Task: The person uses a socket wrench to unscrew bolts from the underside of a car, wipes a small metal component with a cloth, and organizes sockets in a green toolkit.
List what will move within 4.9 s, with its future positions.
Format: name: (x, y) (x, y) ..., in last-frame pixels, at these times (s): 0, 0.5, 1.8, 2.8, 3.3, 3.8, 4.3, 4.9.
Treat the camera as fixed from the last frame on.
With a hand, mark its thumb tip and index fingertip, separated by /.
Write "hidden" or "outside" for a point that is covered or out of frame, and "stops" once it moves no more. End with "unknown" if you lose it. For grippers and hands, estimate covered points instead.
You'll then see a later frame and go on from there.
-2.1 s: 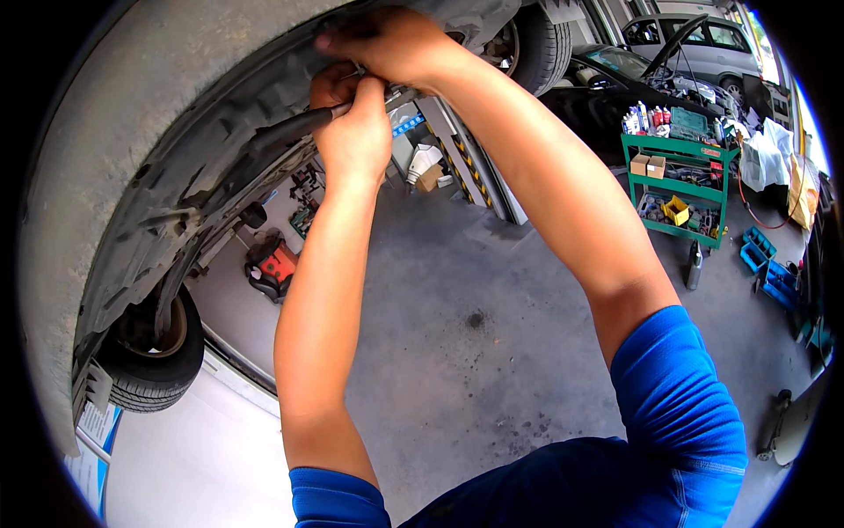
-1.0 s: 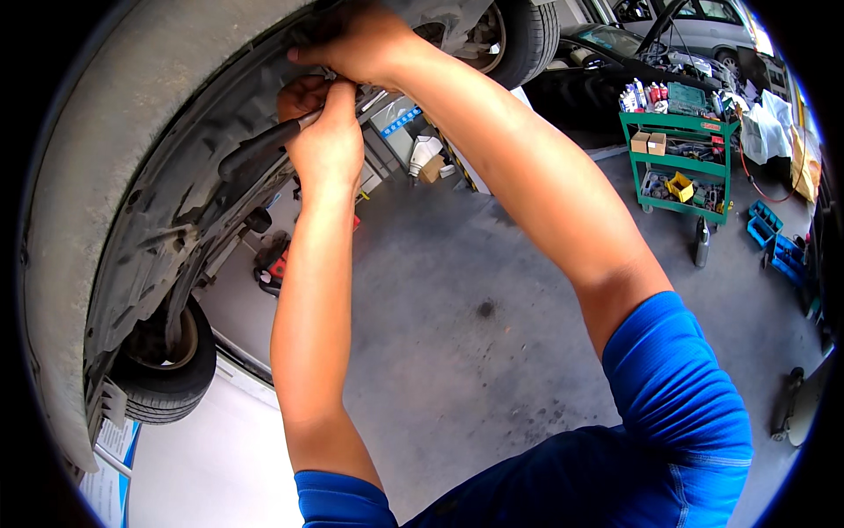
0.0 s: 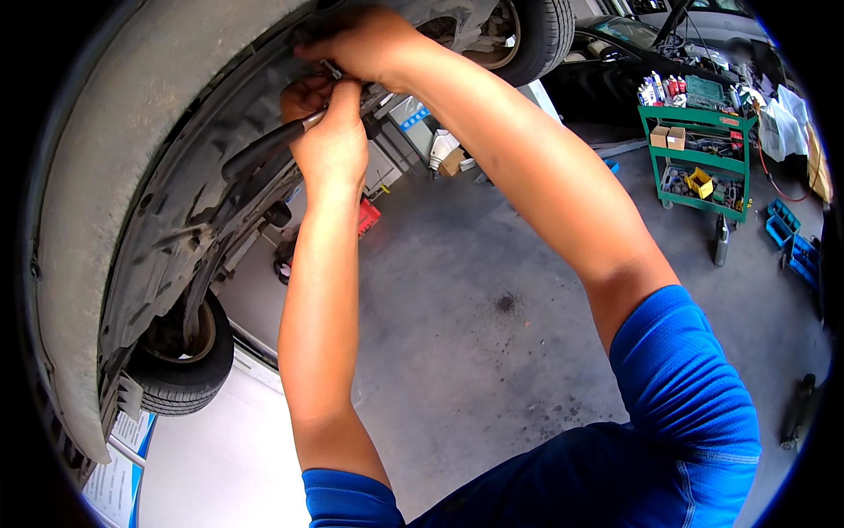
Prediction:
black-handled ratchet wrench: (287, 132) (288, 130) (276, 143) (279, 138) (506, 362) (585, 423) outside (455, 506)
deep chrome socket: hidden (312, 47) hidden (306, 55) (523, 300) (555, 404) outside (435, 502)
left hand: (350, 75)/(327, 81) (347, 71)/(329, 77) (333, 83)/(321, 100) (337, 78)/(328, 104) (520, 331)/(526, 334) (542, 471)/(547, 463) outside (439, 503)/(445, 498)
right hand: (298, 49)/(305, 44) (298, 41)/(305, 44) (286, 71)/(317, 52) (295, 49)/(295, 70) (524, 317)/(512, 326) (560, 413)/(559, 406) outside (450, 505)/(445, 498)

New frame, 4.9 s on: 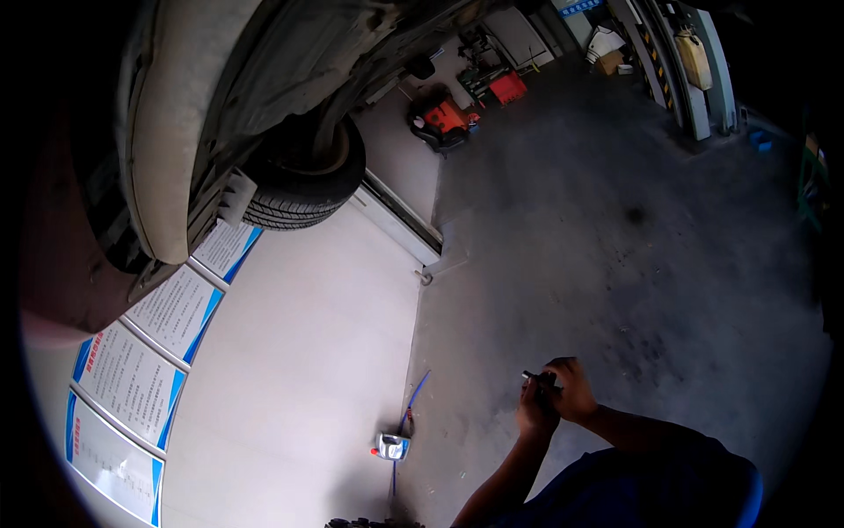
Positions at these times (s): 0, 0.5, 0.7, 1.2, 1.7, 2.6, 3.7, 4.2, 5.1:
black-handled ratchet wrench: (547, 388) (525, 402) (498, 441) (494, 454) (495, 459) (500, 456) (493, 480) (508, 489) (593, 346)
deep chrome socket: (530, 376) hidden hidden hidden hidden hidden hidden hidden (549, 318)
small metal bolt: hidden (501, 210) (389, 1) hidden hidden hidden hidden hidden hidden
left hand: (531, 379)/(539, 376) (497, 391)/(502, 385) (470, 432)/(474, 427) (463, 447)/(468, 442) (463, 449)/(468, 444) (472, 445)/(476, 440) (468, 468)/(473, 466) (498, 484)/(501, 474) (559, 326)/(555, 323)
right hand: (545, 384)/(546, 374) (504, 217)/(505, 208) (400, 13)/(404, 8) outside outside outside outside (522, 436)/(524, 422) (610, 343)/(611, 327)

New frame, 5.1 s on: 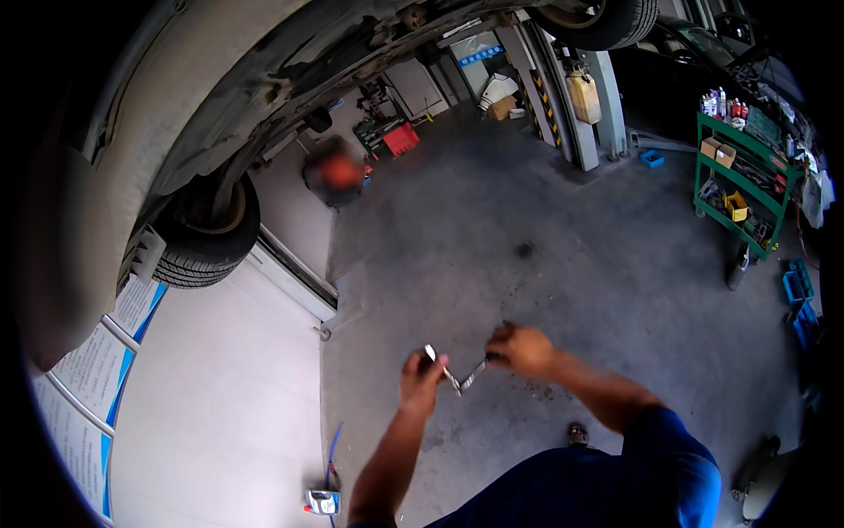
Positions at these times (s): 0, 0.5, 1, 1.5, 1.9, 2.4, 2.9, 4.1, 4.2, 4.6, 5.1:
black-handled ratchet wrench: (476, 371) (361, 72) (343, 75) (331, 82) (332, 77) (338, 74) (366, 61) (370, 61) (351, 57) (341, 65) (297, 81)
deep chrome socket: (430, 352) (297, 80) (275, 75) (269, 66) (265, 60) (289, 69) (289, 64) (297, 57) (297, 56) (282, 67) hidden
left hand: (440, 359)/(437, 356) (306, 49)/(300, 69) (262, 60)/(280, 65) (267, 56)/(265, 61) (284, 45)/(284, 51) (283, 44)/(294, 48) (284, 37)/(300, 38) (286, 30)/(302, 34) (277, 38)/(298, 41) (276, 37)/(289, 48) (280, 40)/(287, 48)
right hand: (492, 367)/(491, 353) (389, 76)/(394, 58) (360, 73)/(366, 56) (365, 78)/(379, 62) (364, 78)/(377, 62) (345, 85)/(356, 55) (329, 66)/(315, 79) (329, 71)/(313, 84) (325, 66)/(306, 78) (297, 84)/(295, 78) (297, 84)/(295, 80)

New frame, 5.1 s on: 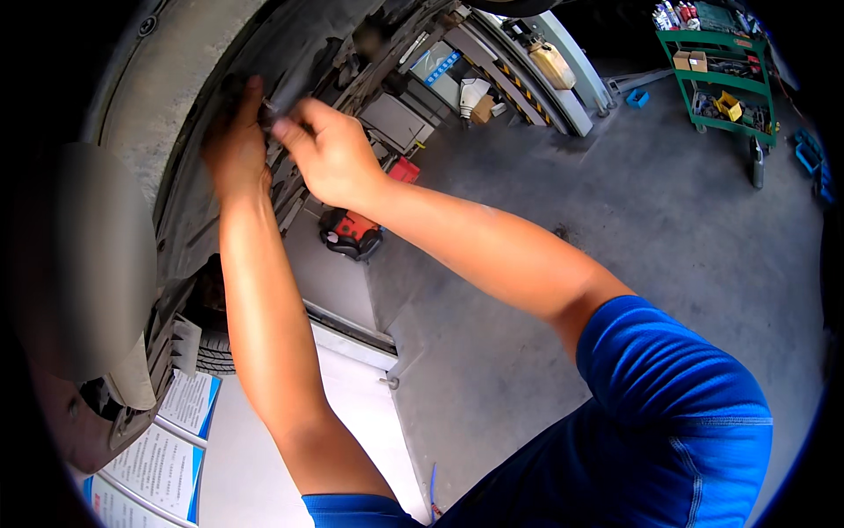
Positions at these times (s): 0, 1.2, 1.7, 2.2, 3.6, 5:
black-handled ratchet wrench: (280, 119) hidden hidden (304, 128) (311, 93) (319, 78)

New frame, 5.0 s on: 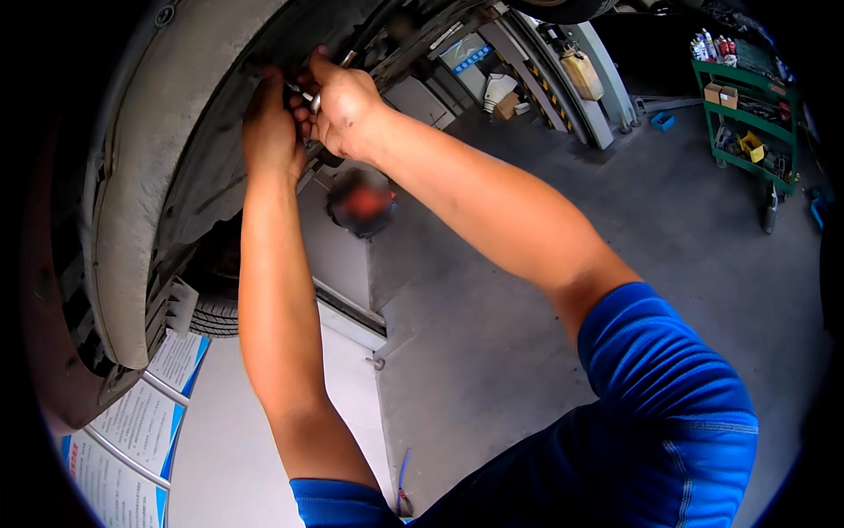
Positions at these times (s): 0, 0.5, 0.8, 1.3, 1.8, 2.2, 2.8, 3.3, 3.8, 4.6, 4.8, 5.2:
black-handled ratchet wrench: (344, 63) (350, 78) (357, 70) (299, 89) (488, 14) outside (384, 24) outside (406, 25) outside outside outside
deep chrome socket: (290, 86) (258, 71) (260, 73) (263, 76) outside outside outside hidden hidden outside outside outside
left hand: (270, 68)/(296, 74) (268, 68)/(292, 62) (277, 73)/(288, 58) (300, 74)/(275, 67) outside outside outside outside outside outside outside outside
right hand: (314, 47)/(294, 83) (363, 67)/(339, 28) (374, 61)/(376, 47) (283, 104)/(287, 98) (495, 42)/(509, 17) outside (394, 47)/(384, 44) outside (405, 38)/(408, 41) outside outside outside

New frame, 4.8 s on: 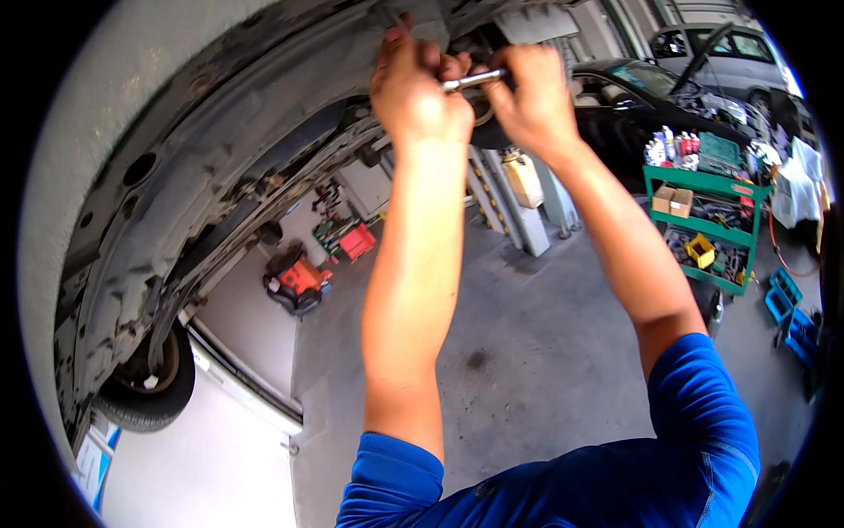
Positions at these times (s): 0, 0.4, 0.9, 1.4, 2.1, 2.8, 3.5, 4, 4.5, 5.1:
black-handled ratchet wrench: (483, 78) (482, 83) (466, 60) (456, 69) (600, 431) (635, 358) (718, 241) (702, 194) (684, 181) (701, 168)
deep chrome socket: (392, 17) (405, 22) (406, 27) (438, 37) (594, 263) (620, 333) (732, 232) (748, 188) (735, 178) hidden
left hand: (399, 33)/(415, 20) (417, 43)/(414, 31) (408, 43)/(413, 31) (474, 60)/(440, 40) (579, 434)/(582, 437) (619, 349)/(623, 352) (721, 237)/(719, 242) (704, 192)/(704, 195) (685, 176)/(686, 177) (702, 162)/(704, 165)
right hand: (487, 80)/(487, 65) (470, 102)/(470, 89) (458, 79)/(467, 71) (470, 97)/(477, 86) (607, 434)/(613, 429) (642, 360)/(647, 359) (733, 230)/(729, 234) (747, 187)/(748, 189) (736, 175)/(740, 177) (711, 166)/(710, 164)

